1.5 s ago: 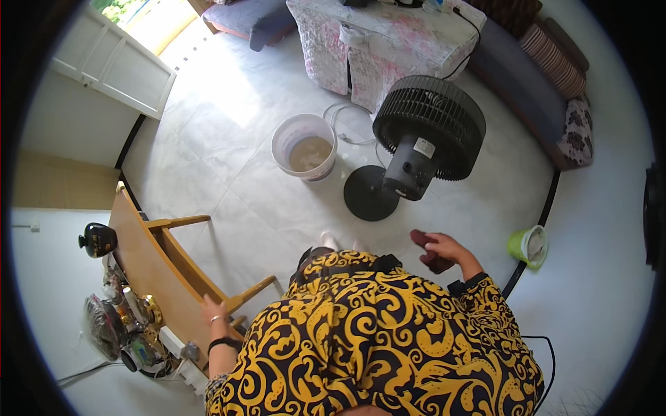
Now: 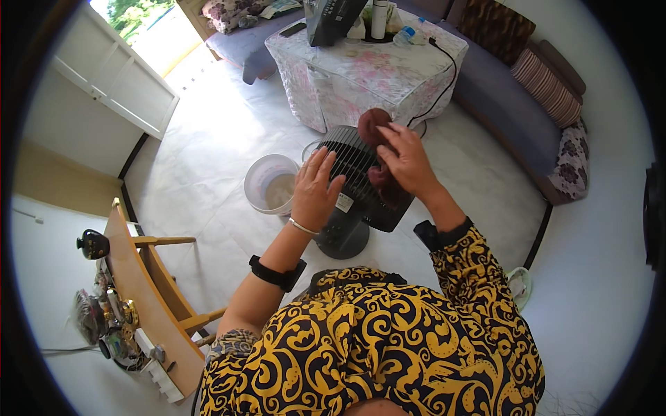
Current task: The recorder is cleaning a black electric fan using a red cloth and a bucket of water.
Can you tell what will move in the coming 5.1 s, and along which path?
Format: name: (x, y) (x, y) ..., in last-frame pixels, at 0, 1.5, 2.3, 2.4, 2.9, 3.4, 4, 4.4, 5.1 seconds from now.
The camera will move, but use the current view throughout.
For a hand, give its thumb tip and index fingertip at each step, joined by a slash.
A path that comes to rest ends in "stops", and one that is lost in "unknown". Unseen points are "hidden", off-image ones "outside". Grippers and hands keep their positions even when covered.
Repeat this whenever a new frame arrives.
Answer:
dark red cloth: (379, 151) (381, 146) (390, 152) (391, 159) (399, 179) (403, 174) (400, 176) (397, 171) (404, 177)
left hand: (339, 174)/(330, 150) (359, 171)/(347, 146) unknown
right hand: (382, 148)/(382, 126) (372, 157)/(378, 149) (386, 145)/(390, 133) (389, 172)/(393, 156) (400, 154)/(408, 144) (401, 153)/(410, 141) (397, 173)/(407, 159) (398, 152)/(403, 141) (403, 180)/(409, 166)

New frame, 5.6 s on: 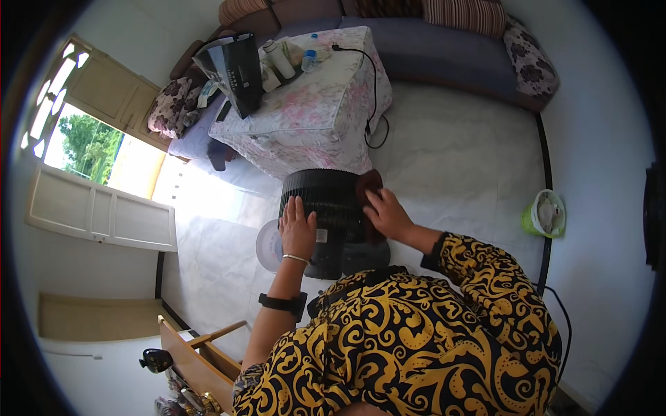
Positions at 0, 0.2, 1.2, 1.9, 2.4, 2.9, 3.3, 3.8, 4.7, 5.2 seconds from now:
dark red cloth: (368, 196) (374, 208) (386, 236) (371, 187) (348, 183) (345, 197) (340, 200) (347, 192) (346, 188) (345, 217)
right hand: (366, 208)/(367, 191) (365, 209)/(365, 192) (373, 210)/(376, 200) (366, 186)/(368, 172) (349, 204)/(342, 188) (345, 201)/(338, 186) (337, 209)/(330, 195) (337, 194)/(338, 186) (352, 194)/(344, 189) (331, 201)/(328, 190)

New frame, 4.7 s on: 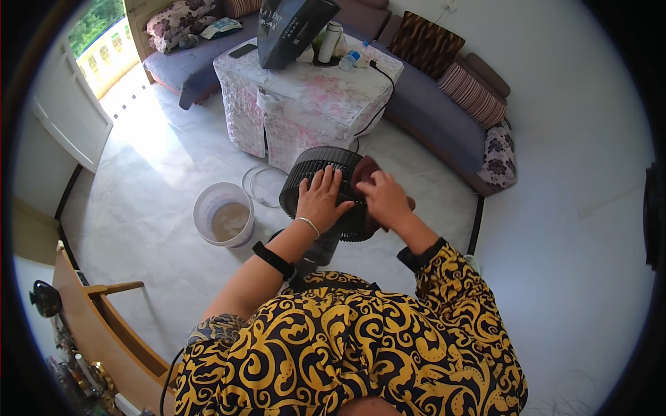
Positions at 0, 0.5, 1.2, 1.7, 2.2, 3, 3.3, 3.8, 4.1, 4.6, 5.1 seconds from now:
dark red cloth: (365, 182) (354, 206) (364, 183) (357, 176) (388, 166) (347, 196) (270, 221) (223, 274) (239, 219) (333, 156) (318, 168)
left hand: (349, 199)/(337, 167) (340, 199)/(339, 167) (335, 195)/(340, 169) (340, 200)/(342, 176) unknown
right hand: (369, 190)/(363, 182) (348, 187)/(348, 176) (347, 147)/(348, 144) (334, 154)/(334, 149) (374, 138)/(374, 136) (358, 169)/(352, 159) (363, 159)/(370, 148) (343, 163)/(359, 146) (338, 165)/(358, 144) (349, 178)/(363, 157) (349, 181)/(361, 157)

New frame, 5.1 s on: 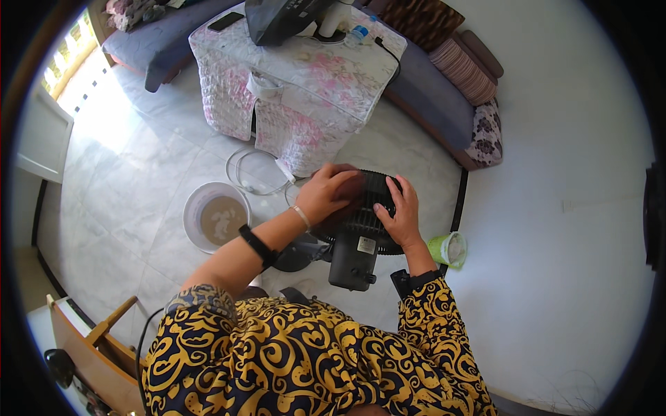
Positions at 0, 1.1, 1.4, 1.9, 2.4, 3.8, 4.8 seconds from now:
dark red cloth: (344, 191) (337, 177) (312, 212) (313, 218) (322, 185) (323, 213) (323, 281)
left hand: (347, 196)/(355, 168) (338, 173)/(337, 151) (313, 213)/(313, 189) (317, 204)/(316, 190) (322, 171)/(322, 163) (328, 197)/(326, 185) (335, 277)/(342, 252)
right hand: (376, 204)/(390, 177) (383, 206)/(395, 181) (386, 209)/(396, 183) (392, 209)/(401, 183) (392, 209)/(401, 183) (395, 205)/(403, 181) (375, 255)/(372, 255)

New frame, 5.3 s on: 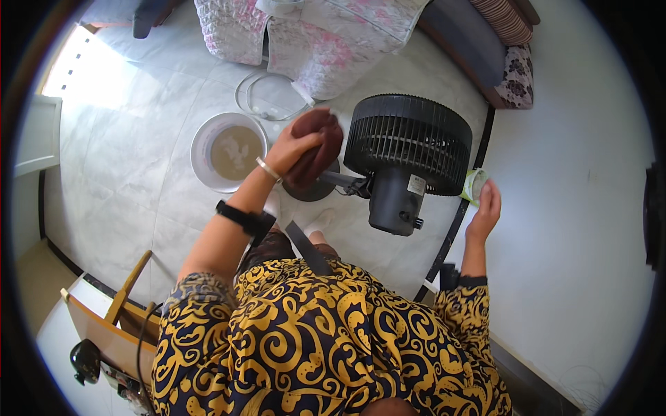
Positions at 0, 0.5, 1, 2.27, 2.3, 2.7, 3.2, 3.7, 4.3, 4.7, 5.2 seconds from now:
dark red cloth: (315, 146) (352, 131) (331, 166) (303, 150) (305, 153) (416, 195) (435, 175) (469, 164) (446, 202) (441, 181) (453, 146)
black electric pedestal fan: (407, 148) (417, 148) (412, 153) (413, 163) (411, 161) (423, 162) (394, 145) (371, 129) (377, 130) (382, 136) (383, 156)
left hand: (324, 135)/(329, 112) (355, 109)/(358, 107) (333, 139)/(340, 142) (310, 134)/(312, 116) (311, 138)/(314, 117) (418, 208)/(433, 159) (403, 122)/(398, 84) (355, 105)/(366, 74) (360, 104)/(373, 74) (361, 111)/(374, 78) (422, 147)/(429, 103)
right hand: (485, 184)/(487, 176) (462, 140)/(475, 130) (466, 133)/(466, 130) (430, 147)/(451, 118) (429, 146)/(451, 117) (459, 140)/(460, 113) (432, 181)/(450, 141) (469, 163)/(487, 137) (441, 202)/(463, 173) (428, 200)/(443, 182) (444, 154)/(463, 136)

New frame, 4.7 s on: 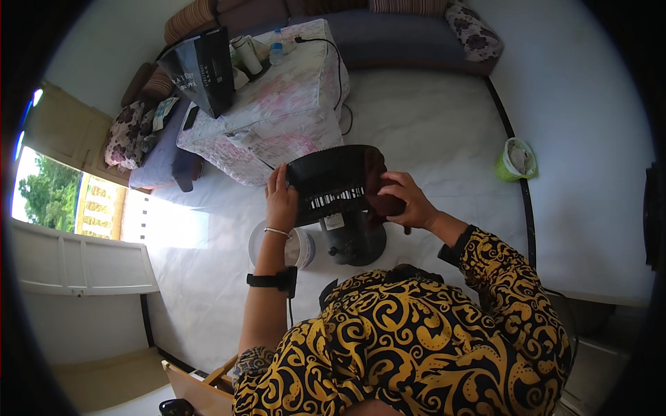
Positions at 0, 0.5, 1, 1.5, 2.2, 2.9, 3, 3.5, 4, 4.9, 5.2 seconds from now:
dark red cloth: (382, 189) (368, 156) (378, 180) (362, 208) (355, 187) (329, 171) (337, 184) (333, 177) (319, 209) (288, 213) (239, 213)
black electric pedestal fan: (333, 188) (338, 193) (321, 209) (309, 207) (304, 208) (303, 208) (308, 206) (312, 203) (299, 237) (296, 245) (290, 242)
left hand: (290, 186)/(283, 161) (330, 180)/(303, 152) (290, 206)/(267, 187) (277, 199)/(255, 183) (265, 198)/(244, 184) (265, 198)/(243, 186) (269, 198)/(247, 186) (283, 204)/(253, 189) (286, 275)/(242, 259) (338, 304)/(295, 266) (336, 289)/(296, 250)
right hand: (387, 211)/(381, 189) (366, 168)/(369, 142) (375, 185)/(373, 165) (362, 224)/(357, 198) (352, 181)/(349, 175) (332, 166)/(324, 170) (339, 180)/(329, 185) (336, 165)/(324, 173) (318, 198)/(305, 211) (289, 228)/(283, 231) (242, 212)/(235, 228)

